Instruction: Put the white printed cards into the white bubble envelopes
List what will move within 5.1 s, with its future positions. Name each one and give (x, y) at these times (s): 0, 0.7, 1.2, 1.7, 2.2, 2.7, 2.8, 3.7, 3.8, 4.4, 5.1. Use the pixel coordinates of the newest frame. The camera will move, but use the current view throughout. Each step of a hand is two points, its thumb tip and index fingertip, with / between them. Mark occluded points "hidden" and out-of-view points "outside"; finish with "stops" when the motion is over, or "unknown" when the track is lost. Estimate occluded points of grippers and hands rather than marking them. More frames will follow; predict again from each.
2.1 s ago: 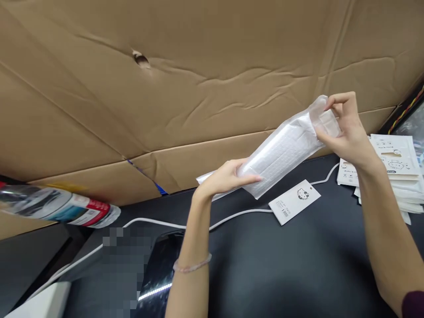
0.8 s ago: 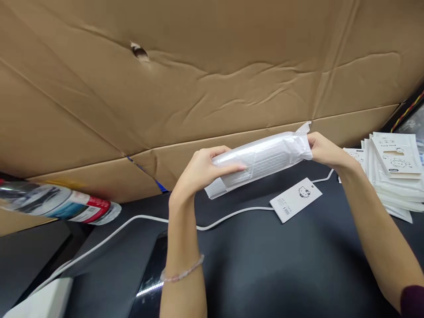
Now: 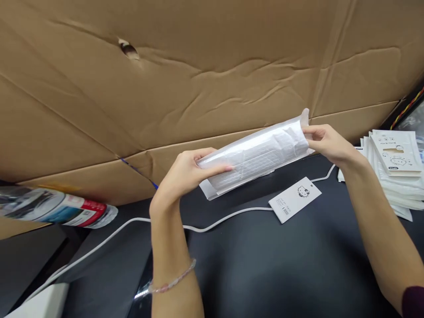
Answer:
white bubble envelope with torn flap: (213, 191) (213, 191) (235, 172) (223, 173) (255, 162) (243, 166) (241, 167) (242, 164) (245, 164) (252, 164) (257, 188)
white bubble envelope: (255, 156) (273, 182) (262, 191) stops
white card with Hello Kitty text and icons: hidden (300, 144) (283, 174) (288, 177) (288, 177) (288, 177) (288, 177) (313, 128) (315, 121) (308, 133) (278, 146)
left hand: (232, 166)/(225, 166) (252, 175)/(249, 175) (249, 174)/(247, 159) (247, 163)/(247, 157) (269, 171)/(261, 141) (251, 171)/(249, 141) (249, 171)/(247, 142) (250, 172)/(249, 142) (252, 171)/(250, 141) (263, 169)/(251, 143) (255, 145)/(258, 153)
right hand: (293, 143)/(293, 143) (317, 124)/(310, 119) (288, 157)/(288, 157) (263, 161)/(263, 155) (265, 150)/(279, 155) (292, 136)/(295, 144) (294, 155)/(304, 157) (326, 114)/(323, 125) (328, 107)/(325, 115) (309, 116)/(305, 111) (270, 137)/(272, 136)

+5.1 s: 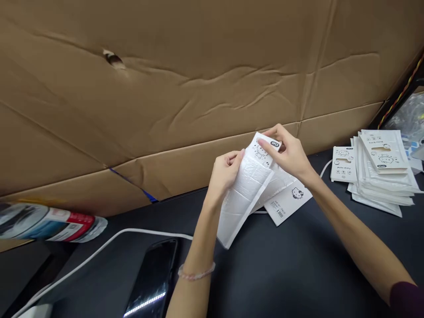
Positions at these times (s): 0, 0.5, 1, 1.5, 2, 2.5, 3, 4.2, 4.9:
white bubble envelope with torn flap: (242, 194) (245, 179) (252, 181) (253, 176) (262, 211) (257, 201) (244, 176) (206, 205) (206, 205)
white bubble envelope: (277, 185) (277, 185) (277, 185) (277, 185) (277, 185) (277, 185) (277, 185) (260, 148) (233, 170)
left hand: (247, 150)/(250, 157) (244, 144)/(247, 145) (251, 154)/(250, 149) (251, 155)/(249, 148) (249, 165)/(251, 151) (252, 167)/(251, 174) (246, 159)/(247, 152) (287, 161)/(266, 115) (251, 166)/(243, 136)
right hand: (260, 142)/(262, 140) (258, 159)/(252, 144) (257, 158)/(253, 154) (257, 160)/(252, 152) (266, 161)/(249, 150) (260, 166)/(251, 161) (259, 149)/(252, 154) (281, 136)/(277, 126) (289, 197)/(289, 183)

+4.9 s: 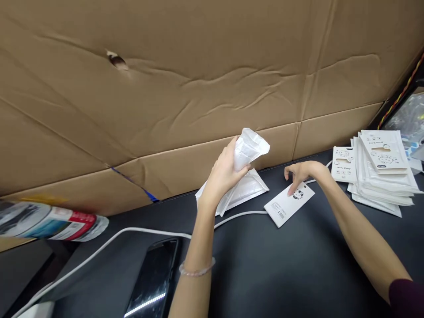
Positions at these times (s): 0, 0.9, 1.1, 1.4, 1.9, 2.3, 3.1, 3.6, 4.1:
white bubble envelope: (233, 170) (239, 175) (243, 185) (249, 195) (248, 190) (250, 194) (244, 176) (249, 166) (262, 192)
white card with Hello Kitty face and barcode: (290, 202) (295, 157) (296, 157) (298, 160) (300, 163) (282, 170) (255, 141) hidden hidden
left hand: (251, 166)/(243, 137) (257, 178)/(253, 145) (268, 175)/(264, 152) (260, 159)/(262, 163) (261, 157)/(262, 159) (269, 157)/(269, 158) (237, 139)/(238, 139) (235, 136)/(235, 137) (255, 163)/(257, 153)
right hand: (289, 197)/(288, 183) (293, 150)/(296, 152) (293, 150)/(296, 154) (294, 153)/(294, 153) (298, 157)/(295, 155) (273, 155)/(273, 146) (258, 149)/(260, 133) (258, 154)/(261, 120) (269, 159)/(256, 154)

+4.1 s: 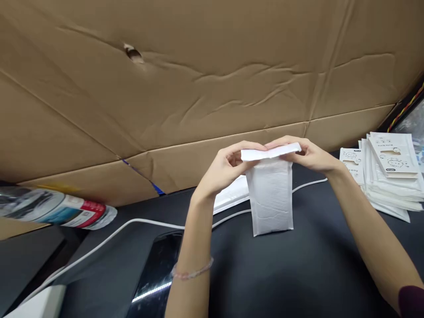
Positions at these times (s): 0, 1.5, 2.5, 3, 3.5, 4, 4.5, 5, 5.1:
white bubble envelope with torn flap: (232, 194) (234, 190) (254, 169) (254, 173) (256, 159) (239, 177) (238, 186) stops
white bubble envelope: (271, 189) (290, 186) stops
white card with Hello Kitty text and icons: hidden hidden hidden hidden hidden (310, 138) (313, 208) (313, 218) (313, 218)
left hand: (265, 160)/(266, 151) (257, 196)/(252, 170) (271, 180)/(269, 150) (255, 192)/(252, 154) (249, 175)/(253, 147) (239, 195)/(230, 176) (283, 184)/(278, 171) (304, 205)/(281, 175) (303, 206)/(282, 176)
right hand: (279, 156)/(266, 151) (300, 159)/(302, 159) (276, 169)/(272, 172) (276, 169)/(273, 167) unknown

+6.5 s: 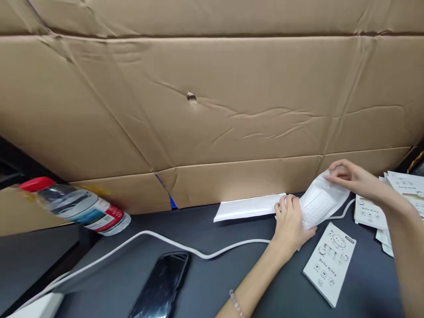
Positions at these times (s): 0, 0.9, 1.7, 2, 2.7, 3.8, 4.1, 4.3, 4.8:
white bubble envelope with torn flap: (250, 208) (250, 208) (250, 208) (250, 208) (257, 213) (266, 193) (269, 190) (268, 189) (272, 202)
white bubble envelope: (317, 203) (290, 179) (289, 174) (272, 190) (298, 270) stops
white card with Hello Kitty face and barcode: hidden hidden hidden (349, 158) (321, 171) (317, 168) (304, 173) (302, 172) (301, 175)
left hand: (314, 230)/(301, 203) (267, 186)/(278, 162) (254, 188)/(255, 172) (248, 214)/(246, 197) (276, 232)/(270, 196) (278, 200)/(274, 175) (284, 200)/(278, 174) (283, 198)/(276, 173) (277, 175)/(277, 183)
right hand: (323, 176)/(328, 173) (310, 184)/(311, 185) (323, 172)/(321, 170) (379, 145)/(378, 152) (341, 155)/(340, 160) (331, 154)/(334, 154) (319, 157)/(322, 154) (317, 155)/(321, 155) (313, 156)/(315, 158)

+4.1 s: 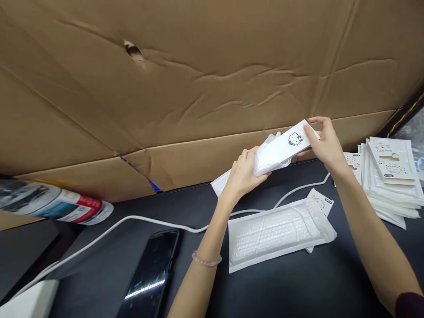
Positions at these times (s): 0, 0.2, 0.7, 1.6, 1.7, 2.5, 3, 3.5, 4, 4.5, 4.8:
white bubble envelope with torn flap: (251, 165) (250, 164) (253, 177) (259, 162) (255, 164) (261, 172) (249, 186) (271, 184) stops
white bubble envelope: (280, 233) (280, 233) (280, 233) (280, 233) (280, 233) (280, 233) (280, 233) (258, 216) (240, 197) (242, 192) (241, 195)
white card with Hello Kitty text and icons: (320, 205) (320, 205) (320, 205) (320, 205) (320, 205) (320, 205) (320, 205) (310, 215) (308, 217) (305, 135) (289, 135)
left hand: (268, 173)/(262, 149) (267, 172)/(259, 148) (258, 149)/(260, 157) (261, 145)/(260, 138) (258, 145)/(256, 139) (258, 146)/(257, 152) (278, 167)/(276, 167) (294, 225)/(295, 179) (268, 197)/(265, 155) (271, 177)/(255, 133) (270, 173)/(249, 130)
right hand: (303, 127)/(307, 123) (301, 124)/(305, 124) (296, 125)/(298, 127) (269, 147)/(278, 120) (269, 149)/(267, 132) (275, 150)/(267, 135) (274, 177)/(278, 175) (314, 198)/(321, 183) (315, 207)/(318, 205) (314, 131)/(329, 106) (294, 130)/(302, 102)

